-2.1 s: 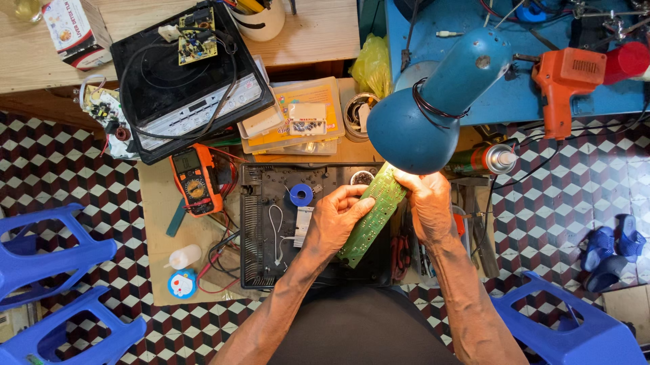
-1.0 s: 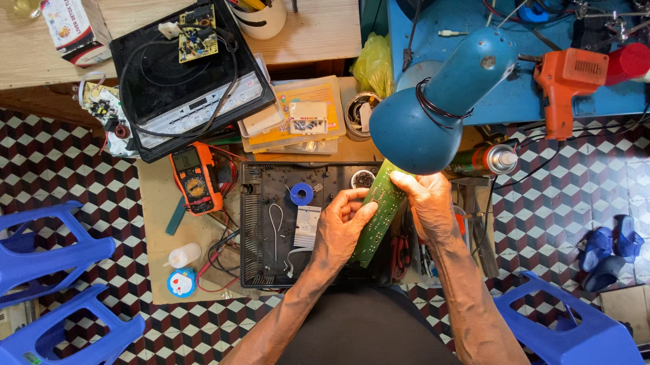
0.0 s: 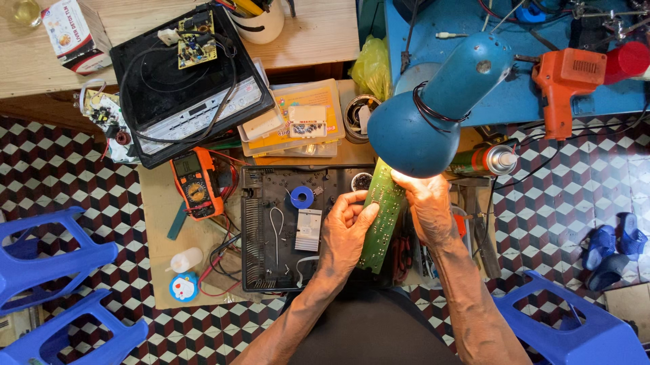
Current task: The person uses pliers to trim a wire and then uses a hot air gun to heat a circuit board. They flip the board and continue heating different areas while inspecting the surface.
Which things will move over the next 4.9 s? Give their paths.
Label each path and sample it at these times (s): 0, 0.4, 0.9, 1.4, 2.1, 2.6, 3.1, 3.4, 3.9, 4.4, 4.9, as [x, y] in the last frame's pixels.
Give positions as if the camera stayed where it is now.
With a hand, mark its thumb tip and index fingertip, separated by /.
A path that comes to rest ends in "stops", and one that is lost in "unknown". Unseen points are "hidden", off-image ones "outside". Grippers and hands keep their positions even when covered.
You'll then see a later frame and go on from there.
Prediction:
long green and brown circuit board: [382, 213] [382, 213] [390, 208] [393, 204] [389, 209] [387, 218] [365, 206] [362, 211] [366, 207] [347, 214] [347, 210]
left hand: [375, 208]/[372, 196] [369, 178]/[370, 166] [373, 178]/[379, 173] [372, 179]/[374, 180] [373, 184]/[373, 186] [372, 195]/[372, 199] [345, 188]/[349, 191] [350, 211]/[361, 204] [356, 223]/[370, 219] [350, 224]/[353, 215] [349, 221]/[351, 211]
right hand: [397, 172]/[393, 162] [391, 180]/[384, 168] [392, 179]/[388, 171] [391, 179]/[392, 166] [387, 184]/[384, 169] [388, 196]/[380, 172] [405, 241]/[391, 226] [401, 242]/[389, 229] [395, 259]/[397, 238] [414, 257]/[415, 243] [410, 245]/[405, 231]

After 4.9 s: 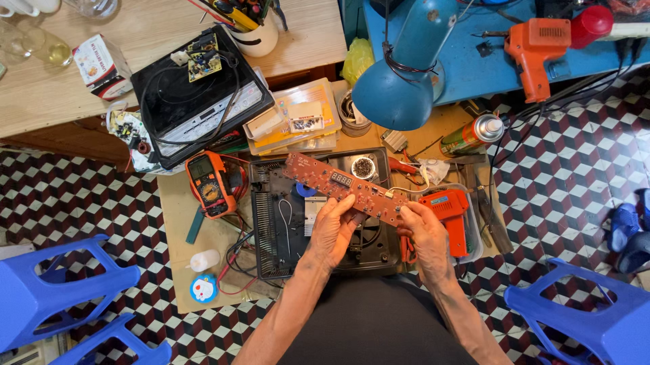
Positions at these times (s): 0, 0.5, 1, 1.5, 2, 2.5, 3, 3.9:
long green and brown circuit board: [346, 190] [360, 201] [361, 200] [368, 196] [371, 195] [372, 195] [343, 209] [307, 191]
left hand: [349, 198]/[351, 191] [367, 218]/[357, 183] [372, 220]/[367, 183] [378, 212]/[371, 181] [376, 208]/[374, 182] [378, 209]/[376, 183] [334, 188]/[359, 197] [288, 180]/[312, 177]
right hand: [407, 213]/[403, 204] [417, 185]/[404, 183] [419, 174]/[405, 172] [415, 160]/[397, 161] [412, 158]/[397, 164] [415, 157]/[399, 161] [453, 219]/[459, 213] [531, 133]/[542, 127]

